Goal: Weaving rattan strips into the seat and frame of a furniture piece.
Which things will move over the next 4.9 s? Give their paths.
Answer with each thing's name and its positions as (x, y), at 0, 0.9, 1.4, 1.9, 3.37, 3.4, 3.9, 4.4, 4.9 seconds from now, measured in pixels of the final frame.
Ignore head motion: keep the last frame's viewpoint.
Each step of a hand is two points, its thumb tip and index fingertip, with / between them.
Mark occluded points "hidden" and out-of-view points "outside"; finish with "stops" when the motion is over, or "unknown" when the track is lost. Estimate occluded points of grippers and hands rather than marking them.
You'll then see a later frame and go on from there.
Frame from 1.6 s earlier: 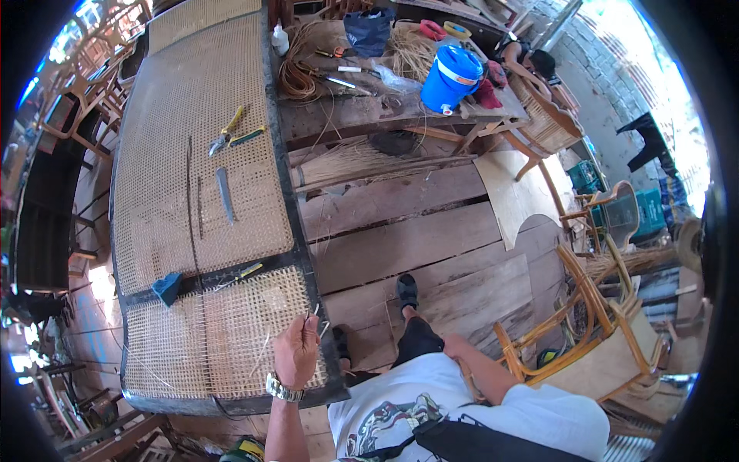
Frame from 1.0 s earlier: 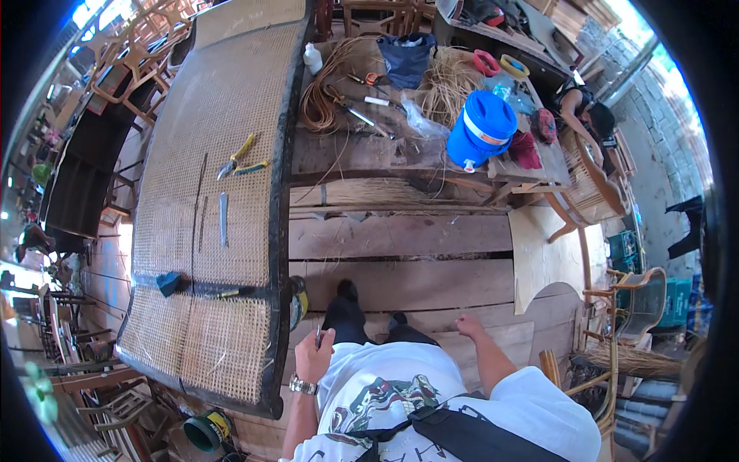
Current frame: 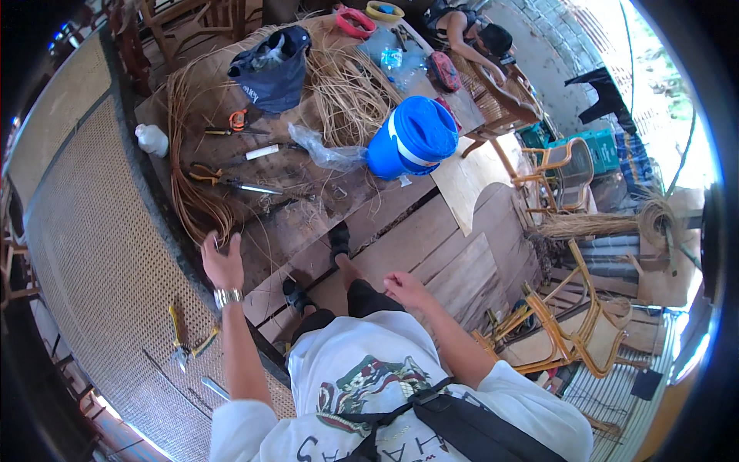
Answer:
small metal knife blade: (222, 245) (323, 130) (273, 131) (297, 121) (304, 124) (304, 124) (295, 138) (299, 143) (306, 154)
pale curled rattan strand: hidden hidden hidden (311, 113) (333, 93) (333, 94) (322, 115) (336, 134) (343, 147)
left hand: (235, 237)/(216, 234) (332, 130)/(326, 137) (297, 129)/(288, 131) (310, 118)/(304, 127) (327, 127)/(324, 131) (328, 127)/(324, 131) (316, 134)/(315, 141) (316, 137)/(315, 146) (328, 163)/(323, 154)
right hand: (386, 281)/(384, 282) (382, 241)/(381, 243) (376, 238)/(377, 241) (384, 236)/(384, 239) (359, 165)/(361, 158) (358, 164)/(362, 155) (346, 160)/(349, 154) (358, 150)/(358, 147) (360, 151)/(363, 151)

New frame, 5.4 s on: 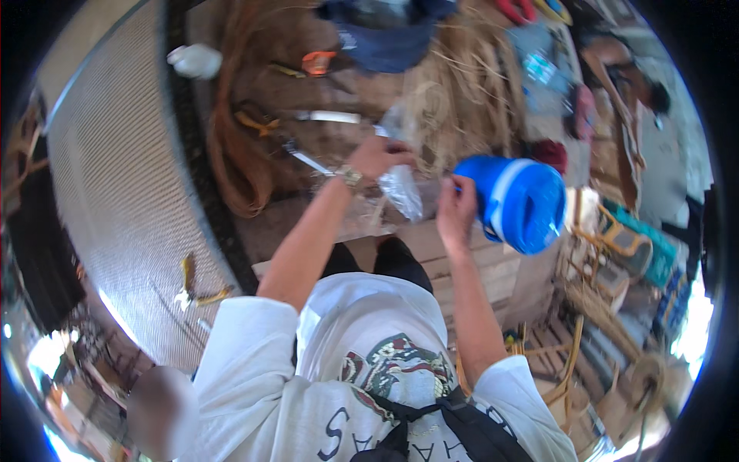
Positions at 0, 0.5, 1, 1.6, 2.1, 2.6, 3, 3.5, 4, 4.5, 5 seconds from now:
small metal knife blade: (324, 162) (256, 188) (235, 191) (240, 195) (236, 203) (249, 201) (259, 190) (257, 189) (284, 240) (292, 207) (271, 217)
bundle of orange-brown rattan strips: (234, 156) (238, 144) (248, 148) (249, 151) (241, 154) (251, 149) (260, 143) (262, 143) (272, 160) (271, 132) (257, 118)
long tan rattan strip: hidden hidden hidden hidden hidden (269, 227) (287, 224) (276, 224) (305, 223) (357, 272) (406, 319)
pale curled rattan strand: (430, 173) (387, 78) stops
left hand: (411, 159)/(410, 161) (267, 178)/(249, 178) (256, 186)/(261, 179) (258, 184)/(265, 181) (246, 183)/(255, 181) (266, 188)/(272, 180) (282, 187)/(284, 182) (280, 187)/(278, 180) (287, 231)/(306, 245) (305, 180)/(304, 178) (299, 208)/(284, 209)
right hand: (448, 180)/(451, 179) (397, 209)/(397, 203) (308, 187)/(305, 183) (268, 192)/(268, 184) (266, 205)/(266, 182) (265, 167)/(268, 161) (275, 165)/(282, 163) (273, 164)/(273, 166) (305, 201)/(307, 202) (407, 350)/(409, 353) (425, 388)/(427, 390)

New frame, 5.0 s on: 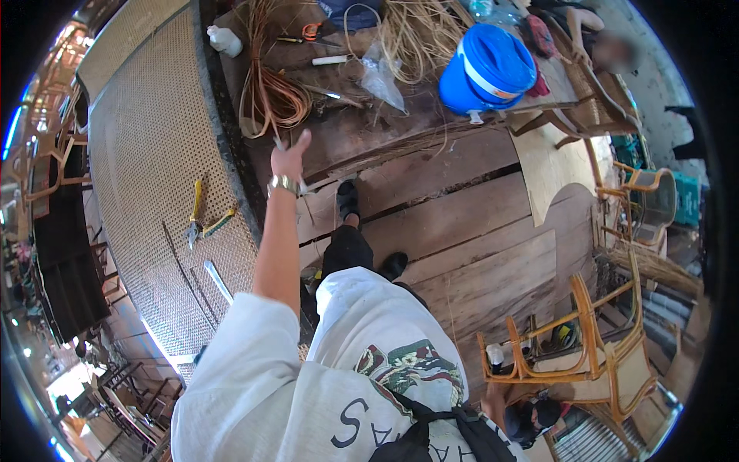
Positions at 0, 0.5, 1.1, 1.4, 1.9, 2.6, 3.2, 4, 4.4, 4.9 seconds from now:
small metal knife blade: (283, 148) (311, 169) (355, 203) (381, 223) hidden hidden hidden outside outside hidden
long tan rattan strip: (445, 300) (419, 241) (425, 247) (411, 205) (385, 226) (433, 297) (435, 297) (438, 298) (451, 292) (448, 298)
clear plastic bag: (380, 77) (380, 77) (380, 77) (380, 77) (380, 77) (390, 77) (316, 2) hidden hidden hidden
left hand: (307, 132)/(295, 145) (338, 226)/(331, 226) (286, 216)/(284, 217) (399, 231)/(400, 235) (401, 154)/(389, 157) (387, 81)/(379, 76) (336, 25)/(328, 18) outside outside (413, 88)/(376, 89)
right hand: (479, 378)/(483, 381) (481, 260)/(481, 261) (537, 301)/(539, 306) (469, 274)/(483, 259) (488, 244)/(475, 248) (459, 310)/(447, 317) (460, 302)/(449, 308) (441, 315)/(432, 318) (452, 300)/(440, 308) (453, 306)/(446, 310)

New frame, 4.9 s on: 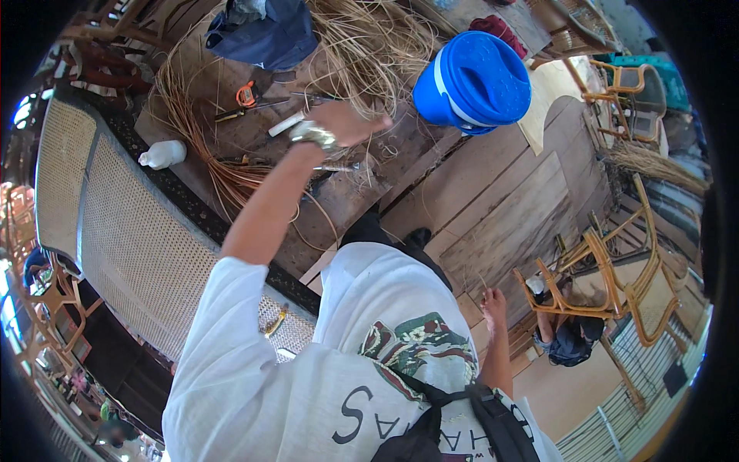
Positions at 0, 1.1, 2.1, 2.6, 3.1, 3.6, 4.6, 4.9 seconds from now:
small metal knife blade: hidden hidden hidden (382, 201) (141, 126) (171, 131) (236, 144) (243, 145)
long tan rattan strip: (482, 281) (468, 214) (436, 189) (404, 205) (341, 191) (363, 133) (344, 159) (349, 161)
white-handled tool: (286, 124) (278, 130) (249, 149) stops
left hand: (387, 126)/(346, 135) (268, 143)/(265, 125) (254, 103)/(242, 96) (393, 199)/(403, 208) (135, 100)/(143, 90) (126, 56)/(120, 64) (252, 119)/(259, 119) (259, 123)/(268, 125)
right hand: (488, 287)/(483, 292) (470, 230)/(469, 226) (443, 214)/(440, 206) (414, 224)/(409, 220) (476, 267)/(477, 270) (433, 215)/(432, 219) (462, 217)/(460, 221) (476, 221)/(477, 226)

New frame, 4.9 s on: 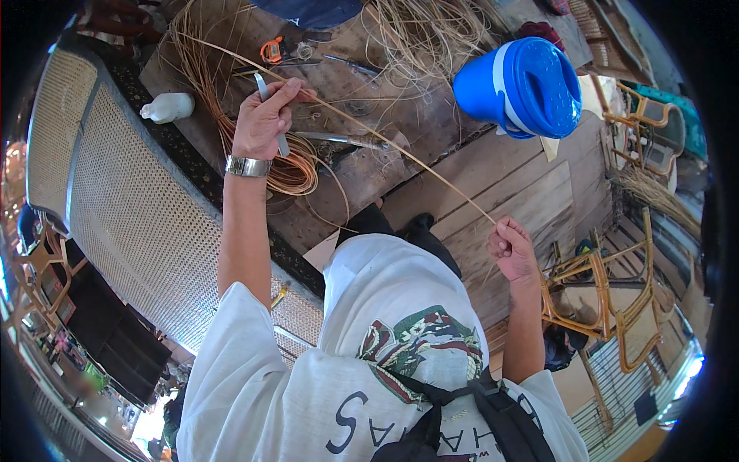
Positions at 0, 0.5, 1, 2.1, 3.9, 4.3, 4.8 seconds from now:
small metal knife blade: (269, 104) (315, 106) hidden hidden (351, 108) (351, 110) (340, 106)
long tan rattan strip: (387, 141) (365, 199) (376, 210) (401, 146) (391, 144) (390, 145) (394, 150)
left hand: (292, 82)/(300, 85) (327, 109)/(336, 113) (331, 200)/(320, 194) (337, 112)/(318, 121) (371, 119)/(362, 117) (369, 120)/(360, 117) (357, 117)/(339, 113)
right hand: (501, 225)/(501, 231) (472, 228)/(475, 210) (427, 225)/(426, 221) (431, 191)/(428, 192) (428, 183)/(429, 180) (419, 187)/(422, 184) (410, 176)/(408, 182)

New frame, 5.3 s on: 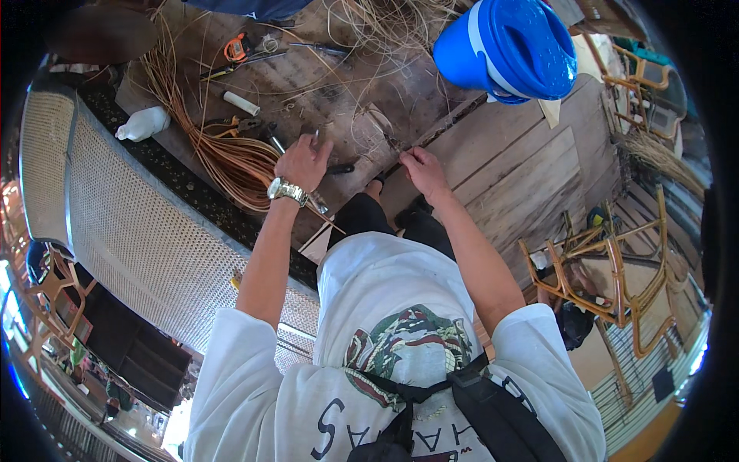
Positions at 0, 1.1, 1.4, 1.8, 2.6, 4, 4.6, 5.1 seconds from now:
small metal knife blade: (315, 140) (372, 129) (367, 124) (371, 123) stops
long tan rattan strip: (381, 127) (385, 136) (393, 145) (395, 141) (412, 152) (407, 152) (394, 133) (403, 176)
left hand: (326, 144)/(314, 145) (370, 133)/(363, 135) (366, 127)/(360, 130) stops
right hand: (402, 156)/(401, 162) (397, 149)/(398, 161) (431, 187)/(431, 195) (423, 169)/(418, 158) (441, 192)/(450, 177) (449, 197)/(451, 202) (403, 138)/(403, 151) (441, 229)/(458, 203)

